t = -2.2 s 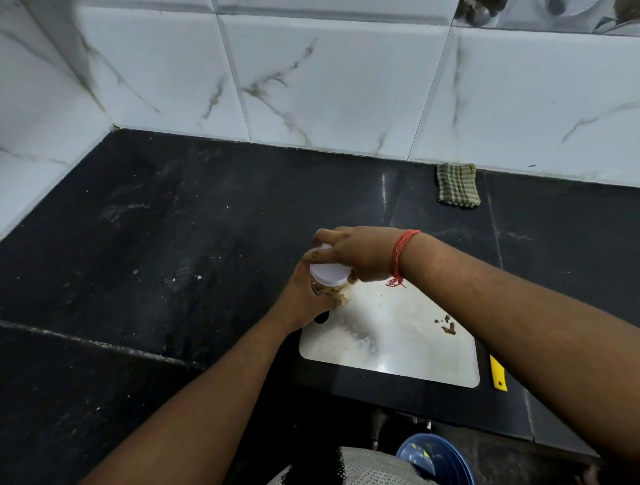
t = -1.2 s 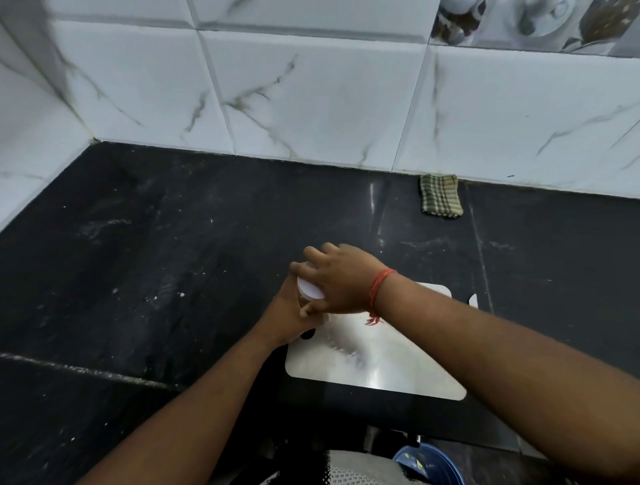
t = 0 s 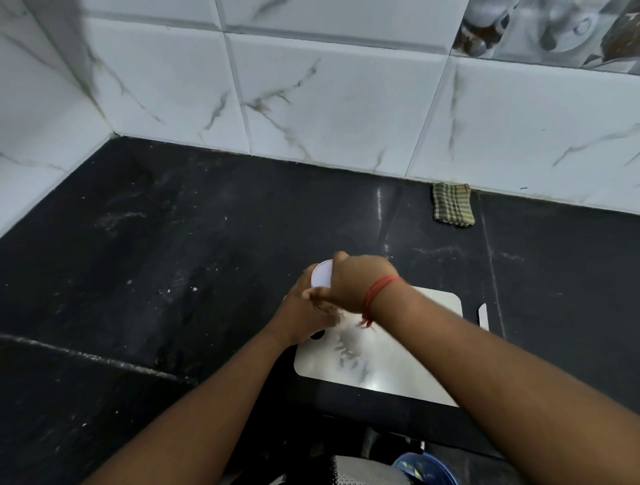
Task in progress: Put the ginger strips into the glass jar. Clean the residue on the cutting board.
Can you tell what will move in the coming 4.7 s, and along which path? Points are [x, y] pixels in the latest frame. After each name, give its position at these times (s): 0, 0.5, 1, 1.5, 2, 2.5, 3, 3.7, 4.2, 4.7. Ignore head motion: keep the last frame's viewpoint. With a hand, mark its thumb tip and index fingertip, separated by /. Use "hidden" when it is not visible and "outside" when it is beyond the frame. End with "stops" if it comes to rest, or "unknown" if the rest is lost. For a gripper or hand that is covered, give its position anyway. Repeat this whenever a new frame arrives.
glass jar of ginger strips: [327, 303] [329, 307] [328, 305] [328, 304] [370, 268] [345, 235] [343, 216] [340, 211] stops
white jar lid: [329, 277] [328, 280] [330, 281] [335, 278] [374, 244] [348, 216] [344, 193] stops
left hand: [344, 314]/[337, 274] [344, 314]/[335, 272] [344, 315]/[335, 269] [353, 308]/[332, 265] [385, 284]/[359, 234] [361, 253]/[335, 208] [352, 225]/[323, 187] [358, 265]/[351, 241] [403, 266]/[396, 235] [394, 292]/[386, 261]
right hand: [308, 293]/[344, 257] [311, 295]/[331, 258] [322, 297]/[323, 257] [315, 293]/[347, 246] [377, 274]/[386, 254] [367, 256]/[360, 233] [354, 239]/[359, 208] [410, 258]/[411, 232] [445, 255]/[449, 233] [445, 305]/[456, 283]

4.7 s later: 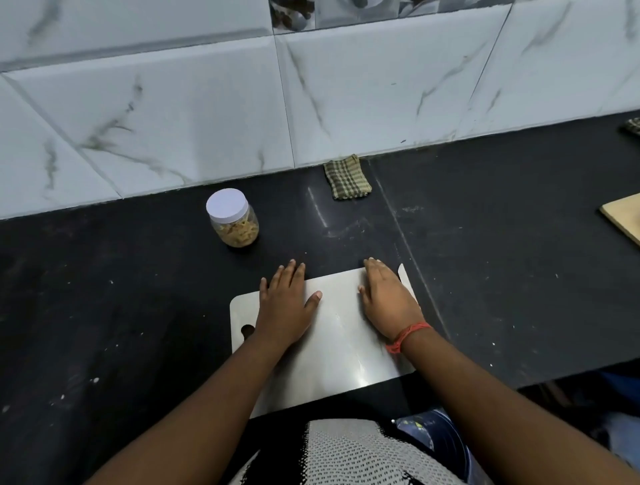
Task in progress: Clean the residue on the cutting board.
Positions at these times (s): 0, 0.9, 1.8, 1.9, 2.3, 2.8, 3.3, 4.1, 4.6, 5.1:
steel cutting board: [323, 337] [321, 336] [315, 338] [313, 339] [313, 339] [342, 361] [396, 416] outside outside outside
yellow-handled knife: [405, 278] [405, 278] [402, 320] [407, 324] [414, 324] [457, 380] outside outside outside outside
left hand: [315, 289]/[299, 261] [230, 330]/[232, 317] [228, 333]/[239, 317] [227, 334]/[238, 318] [224, 336]/[236, 321] [250, 360]/[262, 342] [301, 414]/[317, 407] outside outside outside
right hand: [365, 283]/[369, 257] [397, 311]/[394, 302] [412, 314]/[409, 296] [420, 321]/[426, 309] [436, 326]/[436, 315] [462, 364]/[463, 338] outside/[502, 476] outside outside outside

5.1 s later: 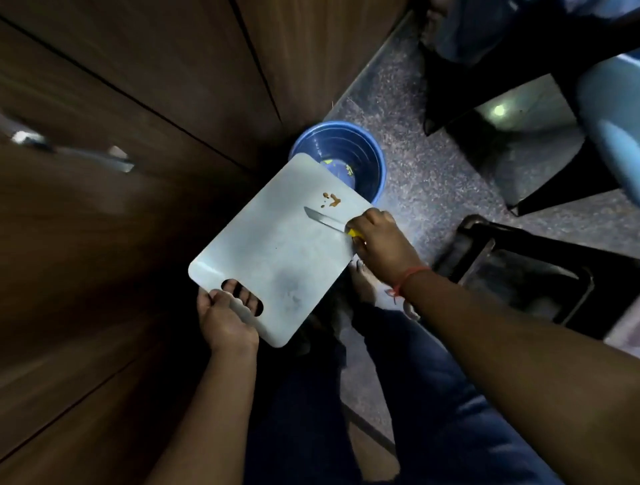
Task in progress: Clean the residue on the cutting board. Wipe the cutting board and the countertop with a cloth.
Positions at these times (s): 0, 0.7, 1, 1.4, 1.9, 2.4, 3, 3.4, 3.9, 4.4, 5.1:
steel cutting board: [283, 248] [298, 222] [302, 226] [299, 245] [261, 309] outside hidden hidden outside outside outside
yellow-handled knife: [349, 231] [359, 193] [361, 206] [371, 212] [440, 220] hidden hidden hidden hidden hidden hidden
left hand: [235, 300]/[228, 286] [264, 249]/[259, 229] [264, 247]/[266, 231] [248, 277]/[251, 256] [97, 389]/[97, 365] unknown
right hand: [361, 240]/[352, 230] [367, 195]/[365, 190] [368, 213]/[366, 208] [377, 223]/[375, 212] [460, 254]/[443, 211] unknown

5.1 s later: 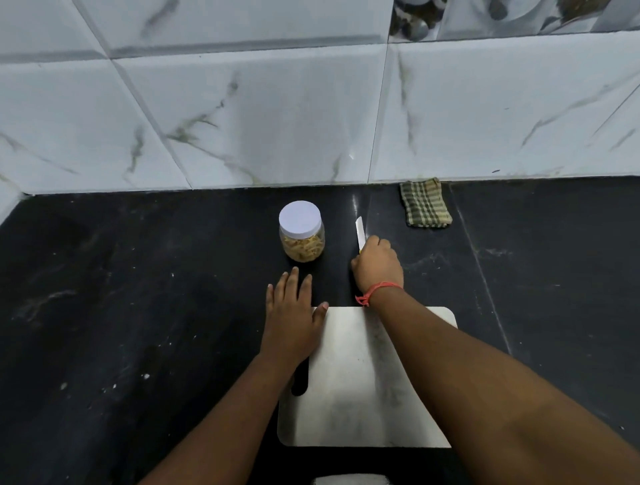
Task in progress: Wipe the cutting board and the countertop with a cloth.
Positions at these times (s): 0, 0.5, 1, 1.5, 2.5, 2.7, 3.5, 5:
green checked cloth: [425, 203] [423, 199] [421, 195] [374, 314] [362, 360] [380, 350] [395, 383] [427, 362]
left hand: [323, 301]/[307, 277] [323, 299]/[308, 277] [316, 319]/[298, 295] [330, 345]/[306, 315] [305, 401]/[296, 352] [305, 398]/[296, 353] [300, 395]/[296, 353] [300, 392]/[295, 354]
right hand: [360, 259]/[370, 250] [407, 223]/[429, 209] [435, 201]/[441, 198] [397, 304]/[400, 320] [337, 395]/[338, 351] [357, 373]/[367, 335] [366, 404]/[389, 368] [399, 379]/[424, 345]

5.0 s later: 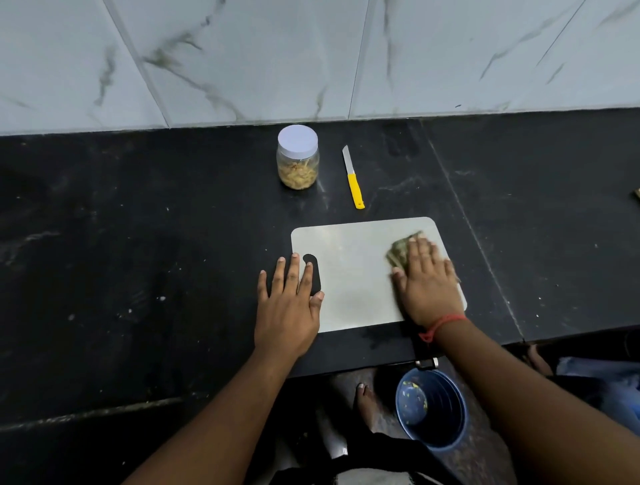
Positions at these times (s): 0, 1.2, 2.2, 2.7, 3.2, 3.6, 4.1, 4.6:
green checked cloth: [416, 260] [386, 238] [315, 246] [328, 255] [329, 249] [333, 295] [350, 301] [339, 310]
left hand: [316, 290]/[305, 265] [317, 292]/[304, 267] [317, 292]/[294, 263] [313, 289]/[294, 263] [312, 289]/[294, 262] [295, 281]/[295, 265] [314, 289]/[297, 271] [312, 289]/[298, 264]
right hand: [399, 270]/[415, 245] [368, 253]/[380, 225] [311, 265]/[302, 232] [327, 269]/[314, 241] [329, 260]/[319, 233] [328, 319]/[315, 288] [345, 325]/[338, 291] [329, 334]/[322, 304]

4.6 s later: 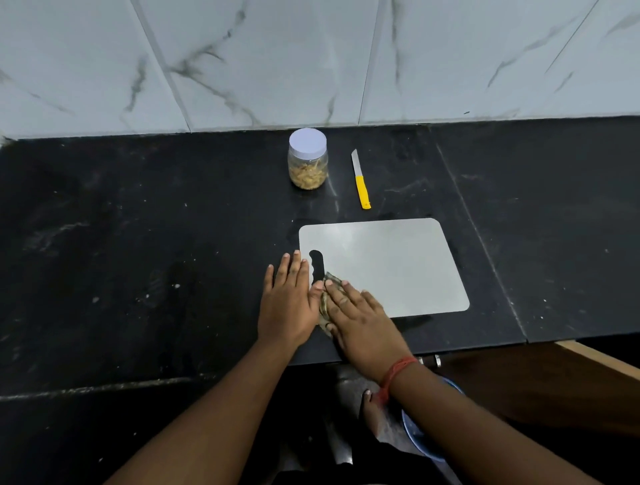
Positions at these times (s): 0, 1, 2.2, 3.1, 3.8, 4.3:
green checked cloth: [342, 303] [378, 243] [417, 274] [355, 255] [427, 232] [409, 234]
right hand: [332, 325]/[326, 297] [377, 259]/[377, 232] [409, 290]/[416, 264] [347, 270]/[346, 241] [417, 243]/[423, 221] [408, 247]/[406, 222]

